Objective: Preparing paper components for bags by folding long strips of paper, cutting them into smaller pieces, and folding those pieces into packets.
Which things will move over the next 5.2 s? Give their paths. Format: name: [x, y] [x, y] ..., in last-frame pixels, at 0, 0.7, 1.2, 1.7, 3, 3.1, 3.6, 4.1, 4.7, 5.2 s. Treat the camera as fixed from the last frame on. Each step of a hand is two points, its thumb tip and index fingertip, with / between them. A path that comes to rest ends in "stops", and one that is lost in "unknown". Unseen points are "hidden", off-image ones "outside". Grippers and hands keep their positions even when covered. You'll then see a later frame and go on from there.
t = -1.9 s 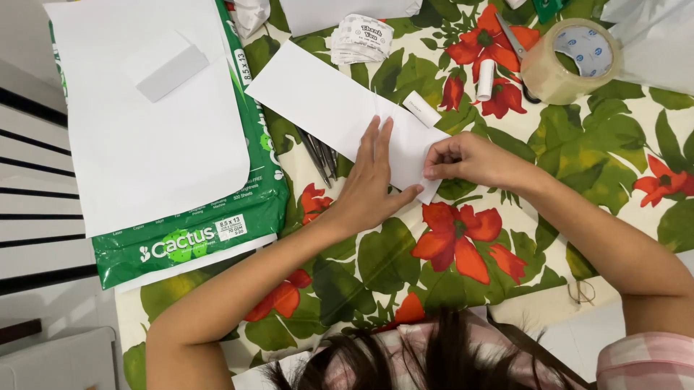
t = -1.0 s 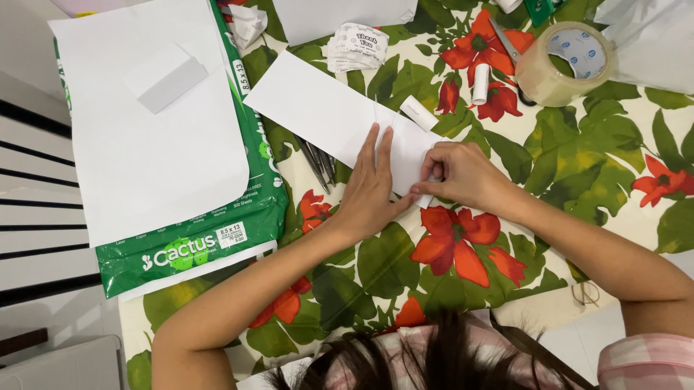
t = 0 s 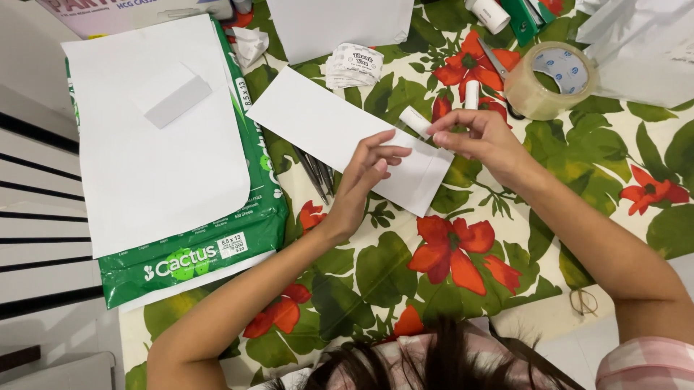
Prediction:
long white paper strip: [345, 139] [346, 137] [345, 138] [346, 138] [343, 140] [343, 139] [361, 128] [332, 154] [316, 171] [400, 116]
left hand: [381, 161]/[392, 131] [412, 196]/[411, 165] [413, 209]/[410, 172] [411, 206]/[409, 167] [427, 217]/[416, 169] [426, 217]/[415, 167] [384, 202]/[419, 135] [422, 126]/[503, 80] [408, 141]/[490, 56] [475, 194]/[466, 85]
right hand: [434, 138]/[432, 131] [432, 164]/[433, 158] [433, 167]/[434, 160] [433, 166]/[434, 160] [433, 163]/[444, 155] [432, 172]/[444, 149] [462, 144]/[446, 118] [504, 111]/[485, 118] [477, 147]/[479, 140] [504, 148]/[513, 152]

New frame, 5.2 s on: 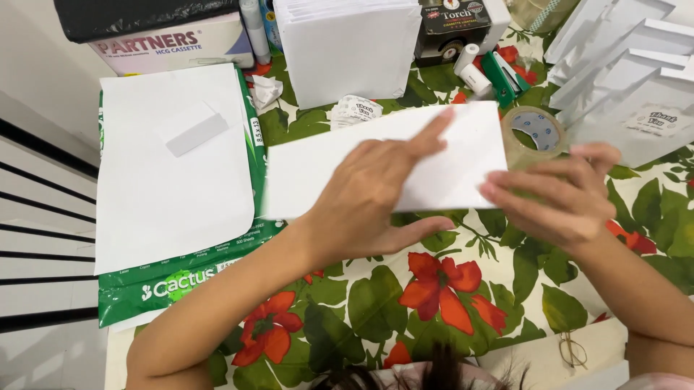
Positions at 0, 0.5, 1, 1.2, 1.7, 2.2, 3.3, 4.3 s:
long white paper strip: [396, 157] [423, 194] [385, 218] [396, 202] [400, 187] [394, 219] [388, 240] [389, 244]
left hand: [457, 225]/[448, 136] [415, 172]/[406, 92] [396, 199]/[406, 133] [348, 186]/[351, 126] [312, 161]/[291, 105] [260, 112]/[296, 90] [477, 200]/[466, 133] [466, 194]/[473, 136]
right hand: [483, 190]/[490, 193] [541, 202]/[543, 178] [477, 188]/[474, 172] [486, 172]/[483, 162] [493, 171]/[491, 154] [499, 169]/[497, 162] [472, 192]/[465, 193] [477, 181]/[473, 191]

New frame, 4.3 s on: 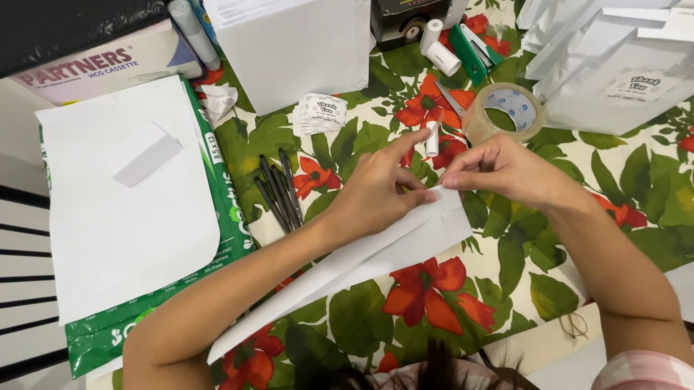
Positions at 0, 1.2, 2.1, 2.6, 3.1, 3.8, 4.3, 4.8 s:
long white paper strip: [356, 260] [353, 254] [374, 255] [373, 255] [376, 262] [382, 266] [395, 261] [394, 256]
left hand: [431, 197]/[433, 132] [424, 193]/[420, 126] [435, 183]/[434, 121] [436, 186]/[434, 125] [420, 184]/[424, 118] [440, 181]/[429, 139] [444, 182]/[438, 114] [445, 177]/[438, 109]
right hand: [442, 182]/[440, 192] [437, 178]/[438, 177] [471, 181]/[445, 164] [467, 179]/[451, 168] [460, 171]/[452, 166] [459, 162]/[451, 159] [460, 150]/[440, 151] [465, 141]/[449, 148]

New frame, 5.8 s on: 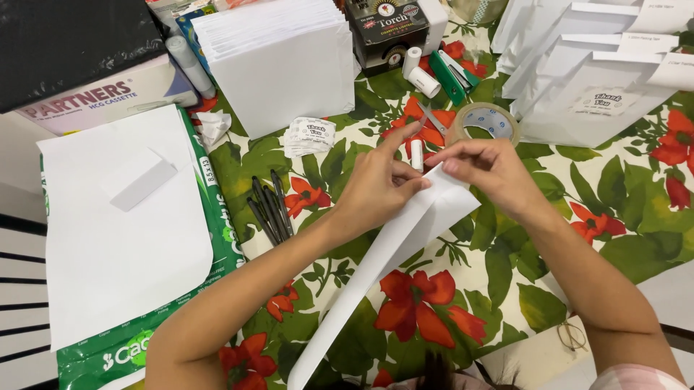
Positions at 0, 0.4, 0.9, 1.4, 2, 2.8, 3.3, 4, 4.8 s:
long white paper strip: [380, 260] [378, 266] [377, 269] [400, 249] [429, 189] [363, 253] [344, 284] [365, 275] [404, 234]
left hand: [426, 183]/[421, 124] [429, 188]/[429, 124] [427, 193]/[430, 131] [434, 184]/[418, 128] [360, 233]/[345, 178] [305, 268]/[291, 207] [396, 204]/[392, 159] [411, 196]/[397, 146] [392, 224]/[379, 191]
right hand: [441, 164]/[428, 163] [437, 181]/[436, 177] [441, 182]/[439, 177] [456, 148]/[458, 143] [494, 100]/[498, 98] [423, 174]/[419, 160] [406, 207]/[401, 167] [412, 176]/[413, 169] [450, 137]/[452, 131]

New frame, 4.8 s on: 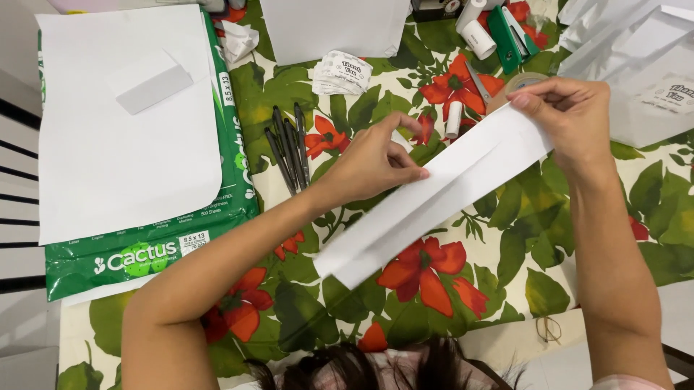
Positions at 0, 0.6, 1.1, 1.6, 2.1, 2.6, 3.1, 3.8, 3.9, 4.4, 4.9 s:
long white paper strip: [436, 193] [443, 190] [481, 161] [470, 169] [424, 177] [387, 212] [384, 235] [393, 227] [392, 226] [388, 229] [395, 224]
left hand: [429, 178]/[422, 141] [427, 183]/[417, 156] [384, 198]/[376, 169] [403, 198]/[397, 137] [320, 216]/[320, 169] [358, 221]/[367, 177] [441, 226]/[451, 159] [373, 279]/[387, 202] [363, 289]/[376, 212] [314, 306]/[344, 276] [309, 296]/[329, 248]
right hand: [510, 97]/[514, 91] [521, 99]/[527, 91] [566, 70]/[576, 65] [562, 72]/[569, 71] [518, 106]/[513, 98] [442, 143]/[439, 139] [437, 148]/[442, 131] [436, 148]/[443, 138] [436, 148]/[443, 138] [434, 147]/[444, 144] [436, 142]/[442, 139]

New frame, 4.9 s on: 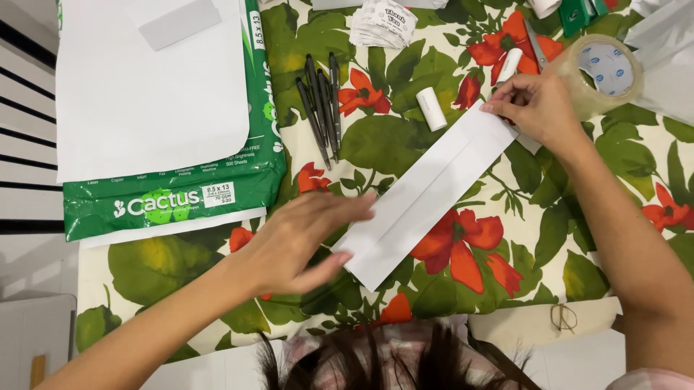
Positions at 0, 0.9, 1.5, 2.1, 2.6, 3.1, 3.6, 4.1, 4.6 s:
long white paper strip: [425, 195] [447, 193] [427, 207] [424, 208] [423, 204] [445, 207] [451, 203] [436, 203] [438, 202]
white glue stick tube: [430, 108] [430, 108] [430, 108] [443, 95] [443, 89] [429, 86] stops
left hand: [348, 254]/[371, 205] [472, 166]/[448, 116] [477, 179]/[468, 145] [478, 162]/[473, 138] [483, 145]/[487, 104] [496, 113]/[496, 106] [508, 102]/[505, 93] [504, 110]/[488, 80] [512, 112]/[495, 80]
right hand: [482, 107]/[489, 105] [530, 92]/[533, 98] [506, 109]/[506, 113] [502, 113]/[504, 111] [495, 124]/[508, 114] [509, 109]/[527, 92] [521, 88]/[531, 74] [515, 98]/[517, 91] [520, 99]/[521, 101]

